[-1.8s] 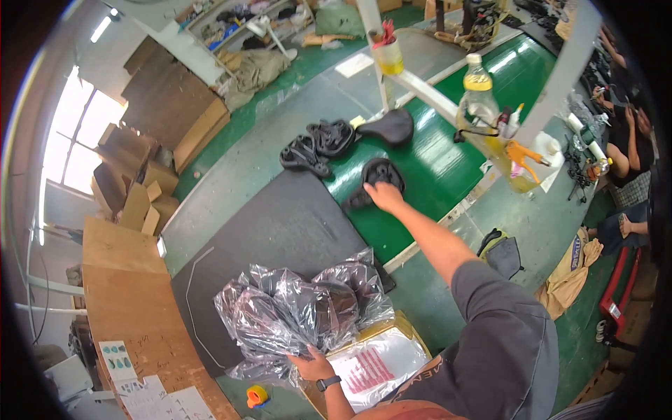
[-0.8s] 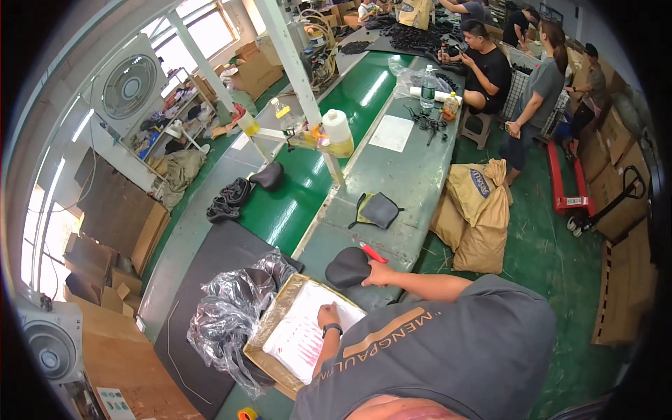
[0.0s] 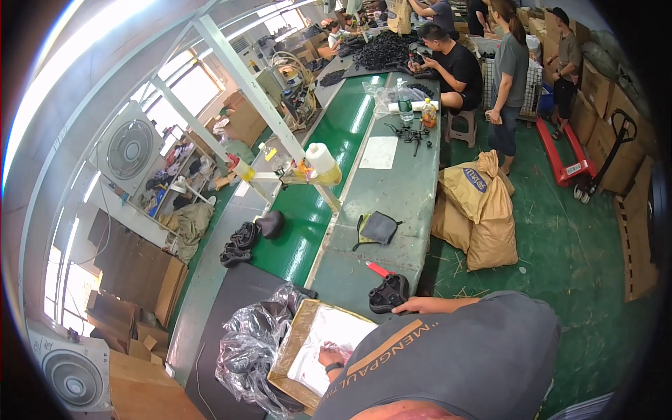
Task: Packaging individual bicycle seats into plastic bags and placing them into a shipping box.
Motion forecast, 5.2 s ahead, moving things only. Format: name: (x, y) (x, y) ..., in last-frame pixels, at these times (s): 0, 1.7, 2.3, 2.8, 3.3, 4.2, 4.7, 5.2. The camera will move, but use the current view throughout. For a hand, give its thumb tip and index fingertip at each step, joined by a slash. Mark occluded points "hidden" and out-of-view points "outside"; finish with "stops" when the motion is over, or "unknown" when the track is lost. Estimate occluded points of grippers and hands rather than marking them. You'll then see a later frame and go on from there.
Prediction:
black bicycle seat: (388, 294) (335, 283) (242, 335) (250, 334) stops
black bicycle seat: (245, 236) (245, 236) (245, 236) (245, 236) (246, 232) (292, 249) (353, 279) (384, 299)
black bicycle seat: (271, 224) (271, 224) (271, 224) (271, 224) (271, 224) (308, 268) (318, 274) (320, 281)
black bicycle seat: (233, 254) (233, 254) (233, 254) (233, 254) (233, 254) (273, 275) stops
clear plastic bag: (336, 344) (338, 286) (241, 334) (249, 333) stops
left hand: (326, 344)/(329, 343) (343, 318)/(335, 309) (242, 338)/(253, 340) (267, 323)/(247, 326) (279, 326)/(265, 330) (275, 325)/(259, 324) (277, 328)/(261, 327) (335, 327)/(323, 324)
right hand: (395, 311)/(397, 313) (361, 314)/(350, 295) (353, 303)/(342, 296) (335, 274)/(327, 268) (238, 247)/(232, 229) (281, 262)/(284, 247) (362, 255)/(357, 275) (392, 279)/(391, 295)

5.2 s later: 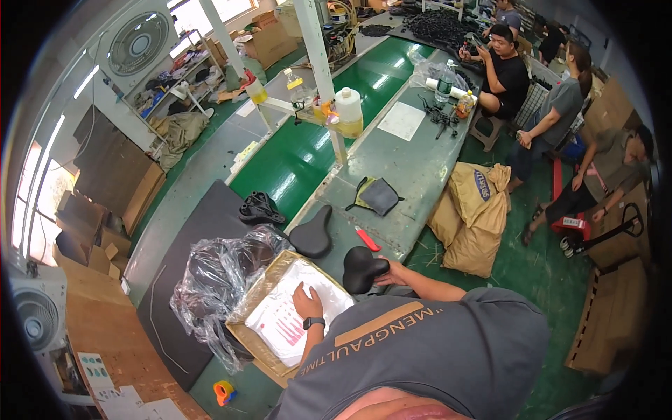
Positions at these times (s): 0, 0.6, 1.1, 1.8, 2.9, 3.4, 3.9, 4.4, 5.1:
black bicycle seat: (362, 270) (368, 272) (368, 268) (360, 262) (319, 275) (327, 267) (299, 246) (200, 308) (204, 305)
clear plastic bag: hidden hidden (298, 309) (296, 306) (311, 309) (327, 263) (305, 245) (199, 307) (204, 304)
clear plastic bag: hidden hidden hidden hidden hidden hidden (339, 230) (342, 278) (299, 303)
left hand: (310, 286)/(298, 281) (326, 283)/(320, 284) (310, 292)/(315, 290) (304, 300)/(306, 302) (292, 291)/(297, 287) (348, 303)/(351, 300) (331, 282)/(302, 258) (206, 319)/(211, 310) (295, 304)/(293, 300)
right hand: (379, 254)/(372, 269) (386, 294)/(391, 268) (385, 279)/(381, 284) (370, 282)/(366, 281) (359, 305)/(339, 269) (359, 292)/(350, 256) (342, 292)/(334, 252) (356, 280)/(353, 266) (327, 227)/(337, 217)

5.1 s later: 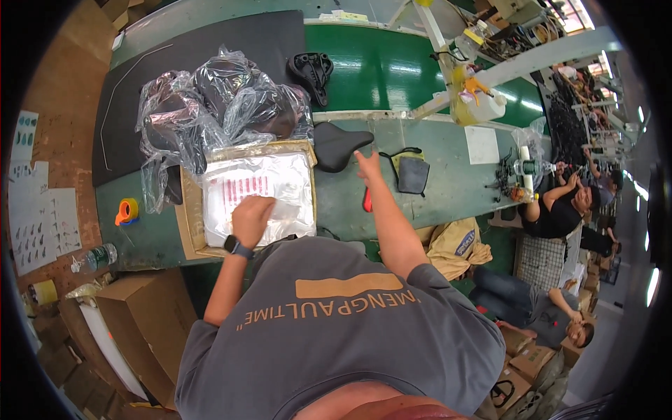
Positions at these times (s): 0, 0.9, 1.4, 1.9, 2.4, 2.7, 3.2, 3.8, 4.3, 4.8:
black bicycle seat: (338, 146) (340, 216) (346, 216) (368, 215) (331, 217) (353, 211) (334, 219) (296, 114) (162, 94) (194, 58)
clear plastic bag: (275, 208) (264, 195) (267, 193) (268, 196) (261, 216) (296, 225) (303, 215) (299, 122) (164, 91) (197, 56)
left hand: (272, 205)/(273, 200) (312, 198)/(299, 194) (284, 203)/(285, 205) (281, 198)/(285, 202) (316, 231)/(315, 233) (300, 226)/(307, 230) (311, 200)/(321, 191) (297, 181)/(295, 152) (169, 91)/(167, 94) (215, 145)/(217, 139)
right hand: (355, 151)/(368, 150) (356, 227)/(372, 212) (340, 245)/(368, 227) (356, 258)/(356, 234) (334, 264)/(329, 235) (343, 251)/(343, 233) (337, 259)/(352, 228) (315, 247)/(318, 210) (351, 212)/(354, 197) (318, 108)/(327, 91)

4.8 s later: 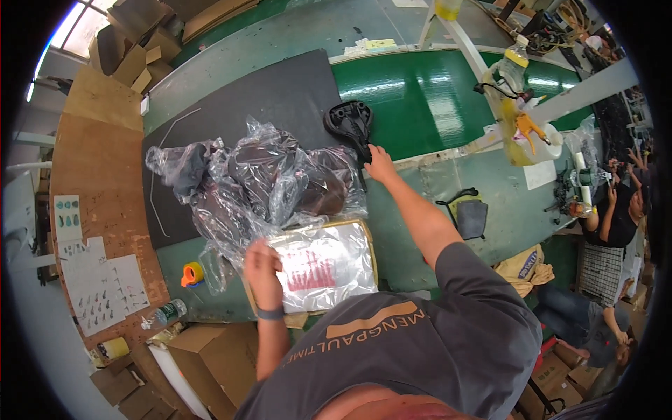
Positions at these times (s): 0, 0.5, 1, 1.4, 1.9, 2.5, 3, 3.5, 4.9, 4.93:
black bicycle seat: (351, 126) (385, 161) (410, 284) (412, 274) (407, 272) (378, 274) (424, 270) (395, 293) (412, 272) (412, 271)
clear plastic bag: hidden hidden (319, 261) (320, 260) (323, 275) (323, 298) (353, 299) (345, 308) (408, 272) (408, 272)
left hand: (267, 248)/(268, 239) (351, 260)/(347, 256) (360, 253)/(358, 252) (343, 256)/(338, 248) (338, 277)/(340, 273) (356, 301)/(360, 299) (322, 304)/(328, 304) (349, 291)/(351, 298) (359, 413)/(389, 395) (355, 419)/(389, 400)
right hand: (366, 164)/(372, 144) (389, 194)/(397, 184) (421, 301)/(420, 293) (405, 293)/(421, 275) (405, 301)/(403, 291) (377, 317)/(375, 301) (414, 327)/(417, 303) (402, 347)/(416, 323) (404, 319)/(411, 298) (403, 330)/(410, 305)

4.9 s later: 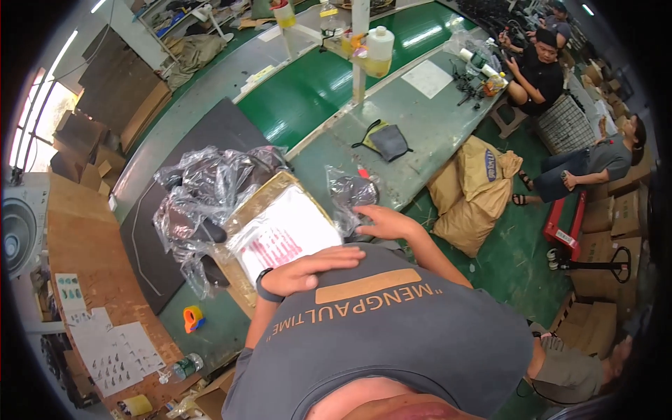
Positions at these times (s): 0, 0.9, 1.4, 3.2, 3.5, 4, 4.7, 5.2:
left hand: (317, 283)/(358, 263) (309, 241)/(336, 222) (351, 253)/(371, 245) (333, 246)/(343, 247) (333, 263)/(339, 262) (330, 262)/(332, 262) (223, 277)/(211, 286) (237, 274)/(235, 279)
right hand: (364, 231)/(357, 209) (355, 246)/(339, 249) (366, 234)/(362, 226) (369, 240)/(362, 252) (372, 242)/(369, 252) (376, 234)/(378, 241) (394, 244)/(399, 245) (366, 196)/(369, 214)

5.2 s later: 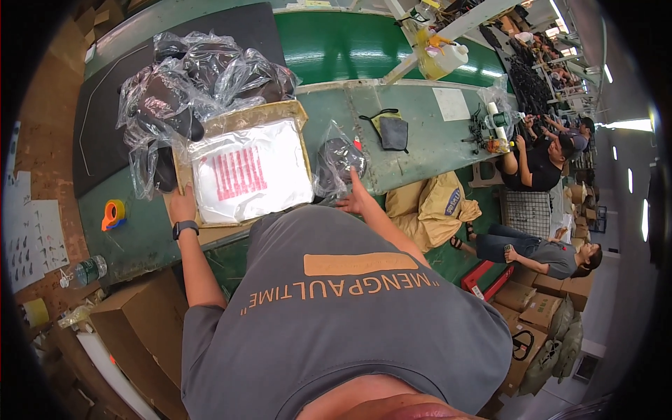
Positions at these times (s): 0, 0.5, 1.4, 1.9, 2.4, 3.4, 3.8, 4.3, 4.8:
black bicycle seat: (341, 163) (340, 171) (350, 154) (361, 176) (324, 192) (312, 218) (415, 198) (343, 187) (419, 185)
clear plastic bag: (338, 164) (338, 174) (375, 158) (372, 178) (353, 197) (337, 217) (425, 196) (355, 197) (431, 195)
right hand: (353, 168)/(342, 185) (350, 200)/(350, 197) (408, 208)/(396, 184) (361, 222)/(349, 210) (372, 226)/(355, 200) (362, 243)/(351, 216) (403, 176)/(407, 172) (349, 216)/(349, 204) (423, 182)/(431, 178)

